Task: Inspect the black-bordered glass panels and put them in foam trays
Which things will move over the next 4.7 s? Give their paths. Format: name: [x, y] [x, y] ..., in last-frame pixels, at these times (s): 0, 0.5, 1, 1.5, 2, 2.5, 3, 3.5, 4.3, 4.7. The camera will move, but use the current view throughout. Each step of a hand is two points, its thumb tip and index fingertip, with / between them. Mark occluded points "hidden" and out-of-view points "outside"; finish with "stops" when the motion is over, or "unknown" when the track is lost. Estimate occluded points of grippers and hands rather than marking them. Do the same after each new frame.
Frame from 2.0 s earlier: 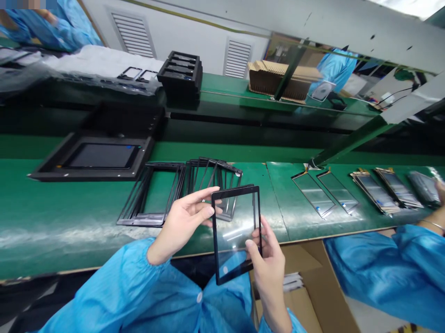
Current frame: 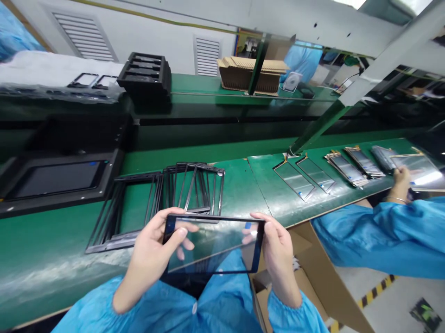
black-bordered glass panel: [214, 245] [215, 253] [208, 262] [210, 267] [212, 242] [209, 229] [57, 136] [82, 134] stops
black-bordered glass panel: [293, 180] [293, 180] [293, 180] [293, 180] [293, 180] [293, 180] [293, 180] [289, 177] [263, 229] [224, 245]
thin black plastic frame: [214, 245] [215, 253] [208, 262] [210, 267] [212, 242] [209, 229] [57, 136] [82, 134] stops
thin black plastic frame: [204, 191] [204, 191] [204, 191] [204, 191] [204, 191] [204, 191] [204, 191] [204, 191] [195, 195] [210, 222]
left hand: [185, 224]/[180, 214] [209, 232]/[220, 227] [199, 227]/[211, 215] [204, 244]/[213, 216] [180, 220]/[181, 209] [184, 214]/[188, 208] [17, 108]/[23, 111] [134, 138]/[137, 141] [186, 174]/[189, 163] [190, 205]/[193, 186]
right hand: [261, 218]/[250, 219] [245, 229]/[240, 225] [243, 216]/[229, 221] [223, 226]/[217, 244] [255, 221]/[249, 214] [241, 222]/[240, 203] unknown

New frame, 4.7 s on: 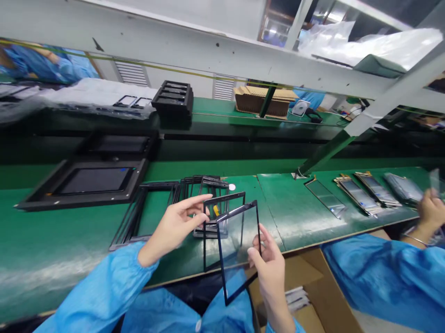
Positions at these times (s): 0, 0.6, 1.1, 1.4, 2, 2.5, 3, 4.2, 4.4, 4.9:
black-bordered glass panel: [240, 252] [232, 249] [230, 248] [230, 246] [233, 262] [227, 263] [227, 250] [221, 262] [219, 264] [224, 271]
thin black plastic frame: [224, 231] [228, 244] [230, 247] [230, 246] [231, 267] [224, 268] [223, 254] [220, 265] [218, 268] [222, 275]
left hand: [209, 214]/[211, 196] [211, 225]/[215, 207] [213, 225]/[214, 205] [213, 224]/[214, 204] [215, 238]/[221, 221] [223, 252]/[240, 232] [206, 229]/[201, 219] [225, 247]/[235, 240] [225, 239]/[236, 233] [218, 237]/[224, 236]
right hand: [248, 246]/[257, 226] [245, 250]/[254, 228] [243, 249]/[253, 229] [244, 248]/[253, 228] [257, 228]/[253, 222] [238, 243]/[237, 232] [271, 235]/[259, 242] [250, 244]/[244, 238] [249, 239]/[238, 231] [260, 234]/[246, 241]

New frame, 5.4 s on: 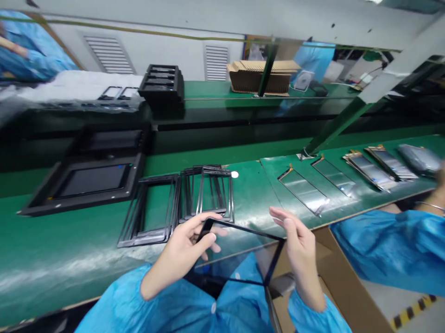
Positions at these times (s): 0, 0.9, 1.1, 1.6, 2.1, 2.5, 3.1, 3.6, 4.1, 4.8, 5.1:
black-bordered glass panel: [235, 253] [215, 265] [190, 244] [91, 176] [96, 176] stops
black-bordered glass panel: [304, 191] [304, 191] [304, 191] [304, 191] [287, 205] [277, 230] [239, 246] [234, 243] [231, 237] [239, 259] [243, 261]
thin black plastic frame: [235, 253] [215, 265] [190, 244] [91, 176] [96, 176] stops
thin black plastic frame: [215, 195] [215, 195] [215, 195] [215, 195] [212, 196] [213, 196] [227, 229] [232, 237] [233, 234] [236, 260] [237, 260]
left hand: [217, 231]/[220, 218] [218, 248]/[231, 234] [179, 218]/[184, 190] [52, 165]/[44, 162] [208, 174]/[205, 169] [206, 176]/[207, 170] [208, 215]/[211, 197] [212, 216]/[213, 198] [213, 213]/[212, 195] [216, 230]/[217, 216] [227, 240]/[234, 218]
right hand: [283, 217]/[271, 213] [232, 236]/[230, 230] [242, 213]/[236, 202] [279, 206]/[276, 203] [278, 224]/[283, 210] [292, 249]/[293, 239] [253, 238]/[258, 218] [250, 240]/[258, 219] [249, 239]/[257, 219] [262, 222]/[258, 219] [251, 227]/[249, 223]

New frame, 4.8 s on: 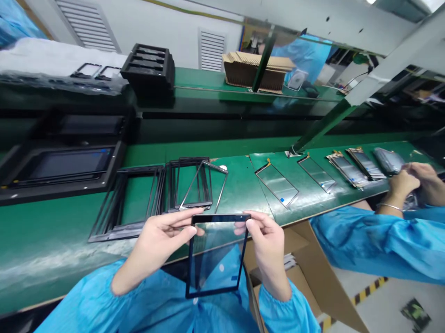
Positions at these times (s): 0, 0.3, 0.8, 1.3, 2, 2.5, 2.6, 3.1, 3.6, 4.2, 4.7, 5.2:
black-bordered glass panel: [218, 254] [222, 256] [214, 240] [214, 239] [209, 250] [210, 254] [214, 255] [220, 257] [217, 236] [197, 261] [60, 138] hidden
thin black plastic frame: [218, 254] [220, 255] [213, 240] [212, 240] [210, 250] [211, 254] [214, 255] [219, 257] [218, 236] [200, 260] [57, 137] hidden
left hand: [198, 225]/[202, 210] [210, 235]/[218, 213] [192, 215]/[188, 204] [192, 218]/[184, 207] [210, 229]/[221, 222] [209, 220]/[216, 210] [209, 221]/[216, 210] [215, 243]/[225, 215] [197, 216]/[198, 206] [206, 237]/[220, 225] [46, 133]/[38, 132] unknown
right hand: [246, 217]/[243, 214] [235, 222]/[233, 218] [258, 217]/[250, 232] [258, 218]/[249, 233] [247, 227]/[242, 223] [252, 215]/[238, 218] [252, 215]/[239, 222] [228, 227]/[221, 229] [258, 222]/[255, 214] [231, 230]/[231, 224] [246, 208]/[242, 205] unknown

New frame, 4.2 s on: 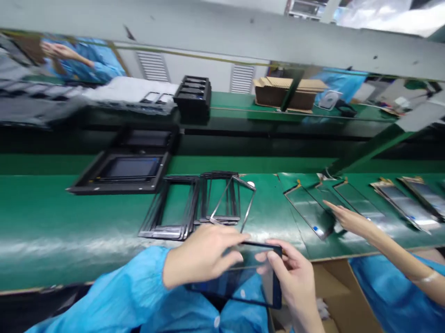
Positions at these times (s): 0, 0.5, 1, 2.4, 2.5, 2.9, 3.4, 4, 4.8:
black-bordered glass panel: [236, 273] [143, 151] hidden [151, 138] stops
black-bordered glass panel: [309, 212] [309, 212] [309, 212] [289, 252] [278, 251] [253, 256] [252, 260] [249, 262] [250, 265]
thin black plastic frame: [236, 273] [143, 151] hidden [151, 138] stops
thin black plastic frame: [233, 203] [233, 203] [233, 203] [235, 211] [237, 215] [242, 231] [240, 236] stops
left hand: [239, 251]/[252, 241] [129, 144]/[124, 143] unknown
right hand: [264, 248]/[261, 242] [277, 228]/[271, 224] unknown

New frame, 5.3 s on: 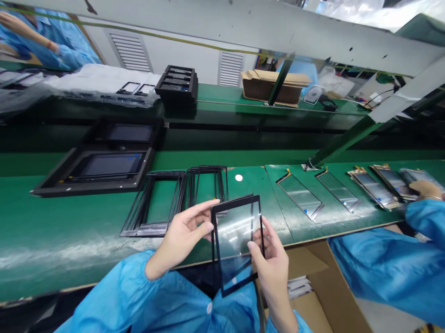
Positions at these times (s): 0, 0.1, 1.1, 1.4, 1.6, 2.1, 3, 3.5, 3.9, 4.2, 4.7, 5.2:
black-bordered glass panel: [238, 244] [237, 245] [233, 244] [233, 262] [233, 261] [226, 251] [223, 253] [219, 261] [219, 261] [222, 262] [230, 271] [225, 241]
thin black plastic frame: [234, 240] [234, 241] [233, 244] [233, 262] [233, 261] [226, 251] [223, 253] [219, 261] [219, 261] [222, 262] [230, 271] [225, 241]
left hand: [217, 222]/[219, 202] [216, 222]/[218, 201] [215, 221]/[216, 203] [214, 233]/[219, 213] [213, 231]/[216, 214] [215, 230]/[221, 214] [213, 228]/[220, 215] [221, 236]/[231, 227] [228, 235]/[241, 224] [220, 228]/[226, 219] [224, 252]/[236, 226] [205, 217]/[204, 200]
right hand: [249, 240]/[260, 219] [248, 240]/[259, 219] [258, 232]/[265, 213] [264, 222]/[258, 216] [263, 223]/[258, 220] [256, 228]/[247, 234] [264, 236]/[260, 231] [260, 236]/[256, 233] [249, 233]/[240, 221] [262, 222]/[247, 230] [237, 235]/[231, 242] [269, 229]/[266, 225]

